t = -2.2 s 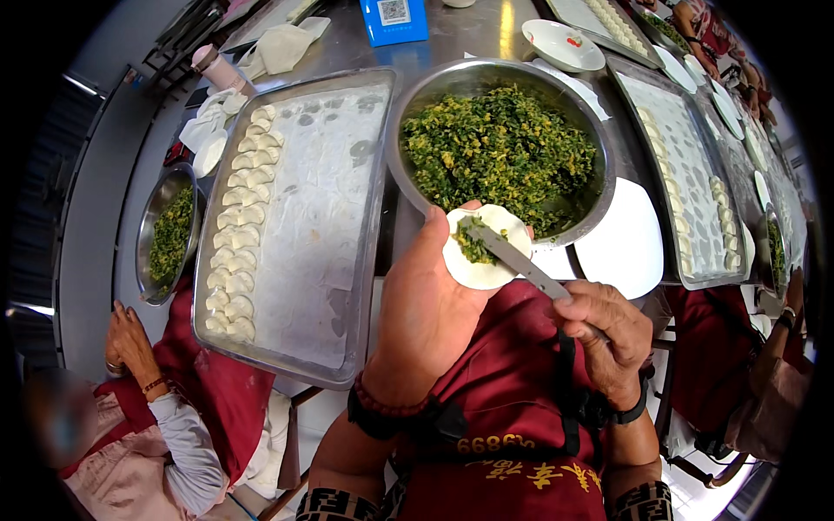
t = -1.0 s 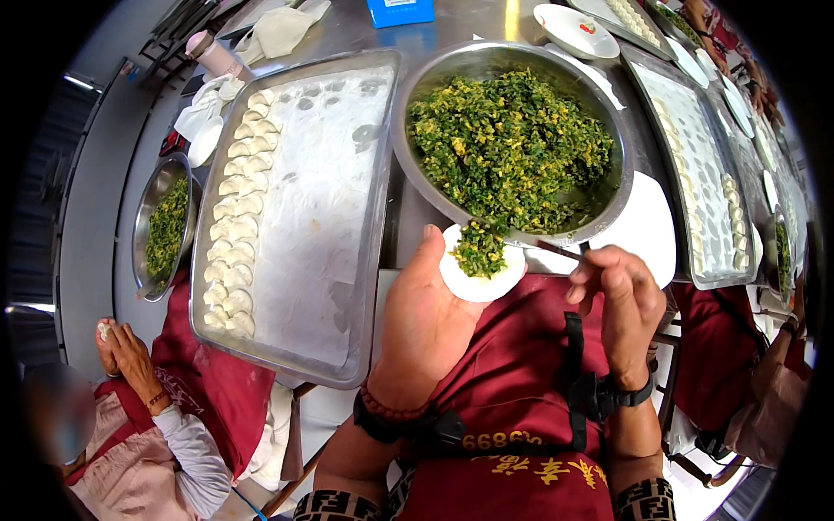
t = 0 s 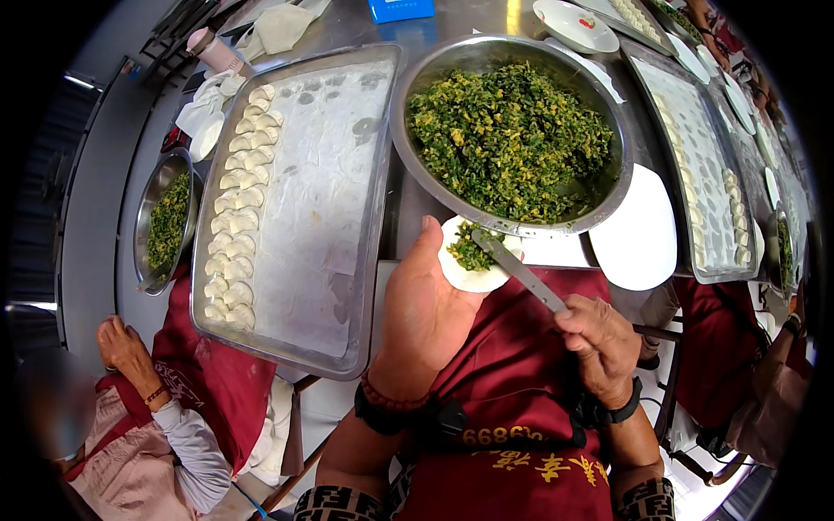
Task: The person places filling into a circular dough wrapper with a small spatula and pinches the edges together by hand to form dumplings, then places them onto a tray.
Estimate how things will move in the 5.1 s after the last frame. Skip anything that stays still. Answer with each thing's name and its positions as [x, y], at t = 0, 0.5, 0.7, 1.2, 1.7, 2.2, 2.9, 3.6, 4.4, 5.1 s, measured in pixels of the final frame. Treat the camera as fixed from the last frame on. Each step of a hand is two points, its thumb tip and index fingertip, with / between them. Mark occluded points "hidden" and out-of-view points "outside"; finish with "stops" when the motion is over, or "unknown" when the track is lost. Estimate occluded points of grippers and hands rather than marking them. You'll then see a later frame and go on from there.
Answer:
small metal spatula: [520, 271] [505, 272] [505, 285] [573, 207] [587, 217] stops
dough wrapper with green filling (dumpling): [477, 254] [474, 262] [478, 263] [501, 281] [536, 301] [560, 316] [560, 318] [557, 328] [557, 338] [576, 343]
left hand: [425, 218]/[477, 203] [419, 225]/[477, 220] [420, 226]/[480, 221] [447, 243]/[504, 243] [488, 257]/[542, 263] [576, 329]/[582, 291] [571, 331]/[575, 293] [565, 334]/[575, 295] [576, 349]/[571, 281] [588, 355]/[591, 293]
right hand: [557, 344]/[561, 315] [540, 353]/[545, 326] [540, 356]/[545, 330] [584, 239]/[588, 220] [562, 330]/[572, 305] [570, 337]/[576, 324] [580, 325]/[578, 289] [586, 321]/[576, 303] [582, 336]/[577, 326] [586, 341]/[585, 330]

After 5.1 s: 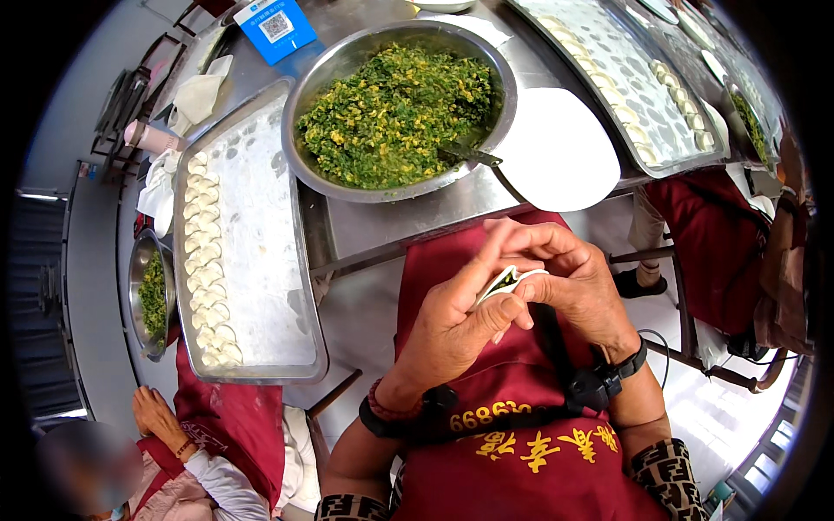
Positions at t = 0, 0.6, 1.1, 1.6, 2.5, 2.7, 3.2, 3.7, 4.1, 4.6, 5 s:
dough wrapper with green filling (dumpling): [507, 283] [494, 282] [482, 299] [486, 281] [496, 277] [496, 279] [501, 277] [493, 290] [494, 278] [509, 275] [489, 286]
left hand: [518, 290]/[510, 227] [444, 246]/[512, 244] [441, 236]/[516, 260] [429, 238]/[510, 244] [475, 282]/[521, 245] [475, 280]/[517, 249] [478, 262]/[517, 255] [448, 242]/[515, 250] [453, 249]/[505, 247] [482, 256]/[517, 252] [462, 239]/[521, 241]
right hand: [518, 276]/[511, 266] [510, 285]/[511, 274] [503, 297]/[499, 280] [501, 283]/[499, 267] [507, 278]/[511, 266] [506, 284]/[510, 269] [501, 289]/[497, 257] [500, 294]/[494, 274] [501, 284]/[500, 264] [503, 283]/[502, 255] [505, 280]/[498, 262]

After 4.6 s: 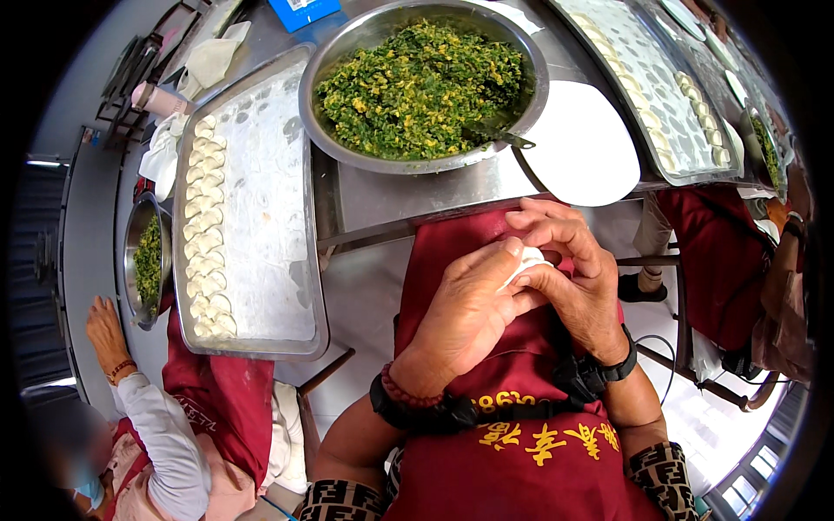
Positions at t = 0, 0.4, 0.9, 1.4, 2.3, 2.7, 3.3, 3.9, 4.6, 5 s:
dough wrapper with green filling (dumpling): [528, 262] [506, 272] [512, 265] [518, 256] [519, 272] [520, 272] [516, 272] [513, 272] [526, 265] [530, 262]
left hand: [503, 240]/[538, 239] [483, 220]/[541, 229] [486, 230]/[537, 233] [491, 233]/[536, 236] [468, 221]/[534, 229] [470, 216]/[546, 226] [468, 213]/[546, 224] [460, 215]/[540, 222] [460, 221]/[543, 226] [464, 222]/[534, 221]
right hand: [520, 270]/[523, 242] [522, 268]/[518, 248] [523, 265]/[519, 254] [524, 265]/[524, 256] [514, 284]/[505, 265] [515, 287]/[509, 267] [522, 280]/[515, 266] [521, 272]/[517, 255] [530, 265]/[525, 249] [529, 269]/[524, 243]

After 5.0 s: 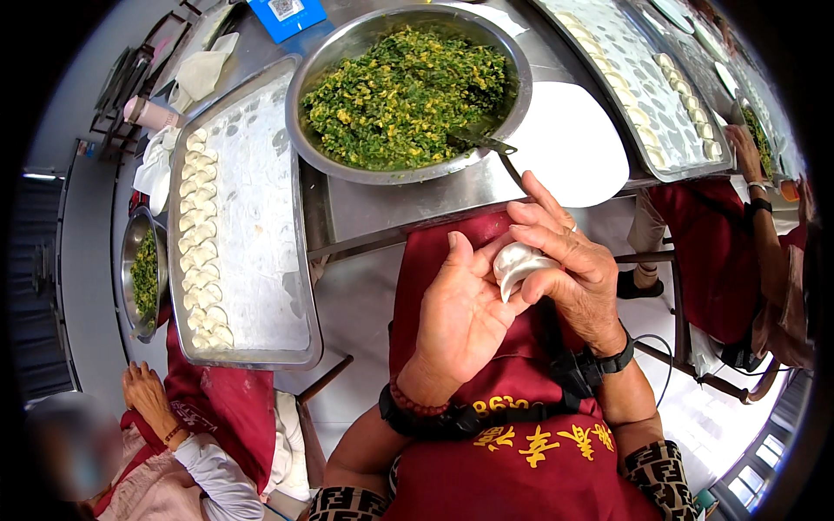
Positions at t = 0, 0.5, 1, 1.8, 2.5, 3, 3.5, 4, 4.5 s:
dough wrapper with green filling (dumpling): [517, 267] [515, 267] [511, 266] [520, 276] [527, 284] [542, 258] [587, 194] [632, 12] [559, 8]
left hand: [450, 230]/[521, 225] [443, 234]/[519, 222] [454, 231]/[522, 222] [462, 231]/[533, 257] [465, 219]/[538, 241] [488, 190]/[555, 231] [520, 150]/[568, 190] [474, 183]/[489, 191] [464, 211]/[474, 227]
right hand: [516, 274]/[510, 248] [517, 286]/[510, 231] [520, 281]/[514, 260] [513, 314]/[512, 301] [526, 299]/[518, 279] [552, 268]/[543, 251] [597, 198]/[585, 190] [636, 9]/[628, 10] [552, 3]/[549, 4]

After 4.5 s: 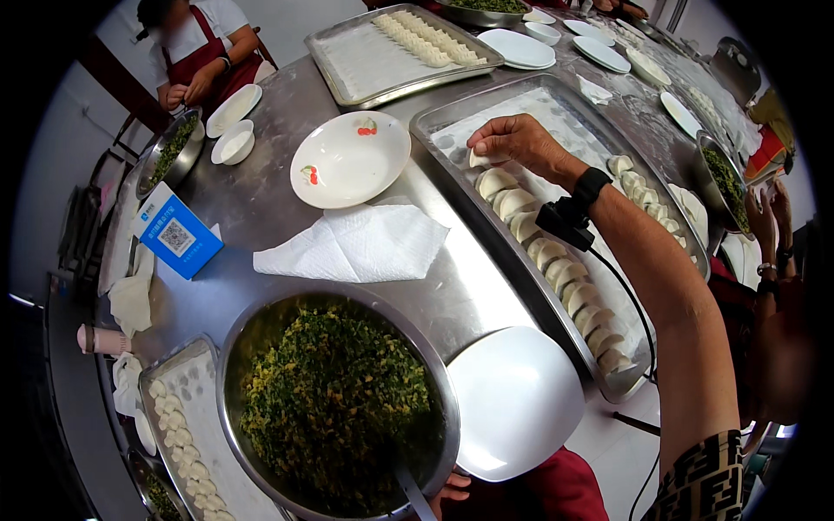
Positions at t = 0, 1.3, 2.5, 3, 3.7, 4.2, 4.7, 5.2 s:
left hand: [422, 464]/[437, 461] [428, 445]/[429, 421] [438, 415]/[425, 390] [440, 421]/[429, 389] [438, 412]/[453, 414] [439, 406]/[449, 409] [438, 407]/[428, 378] [437, 412]/[428, 382]
right hand: [473, 147]/[470, 146] [531, 343]/[520, 314] [496, 408]/[516, 376] [518, 395]/[515, 383] unknown

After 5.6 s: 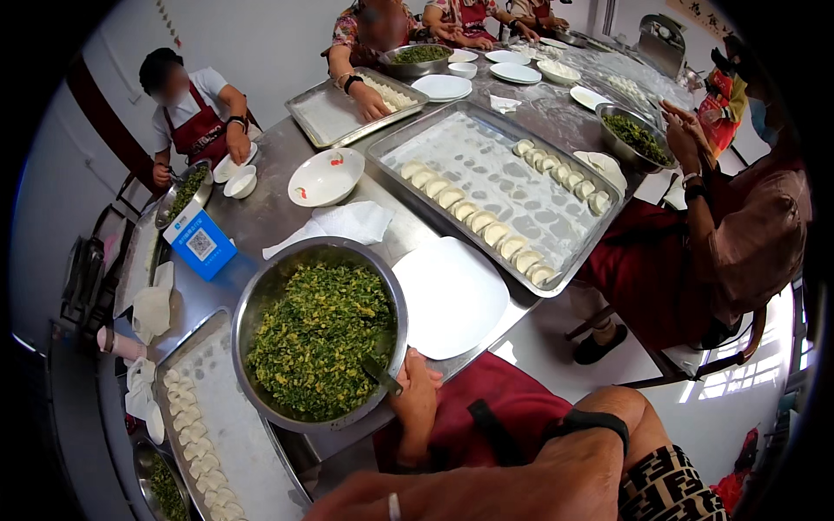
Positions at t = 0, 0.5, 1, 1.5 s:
left hand: [411, 350]/[424, 355] [415, 349]/[426, 351] [428, 344]/[431, 345] outside

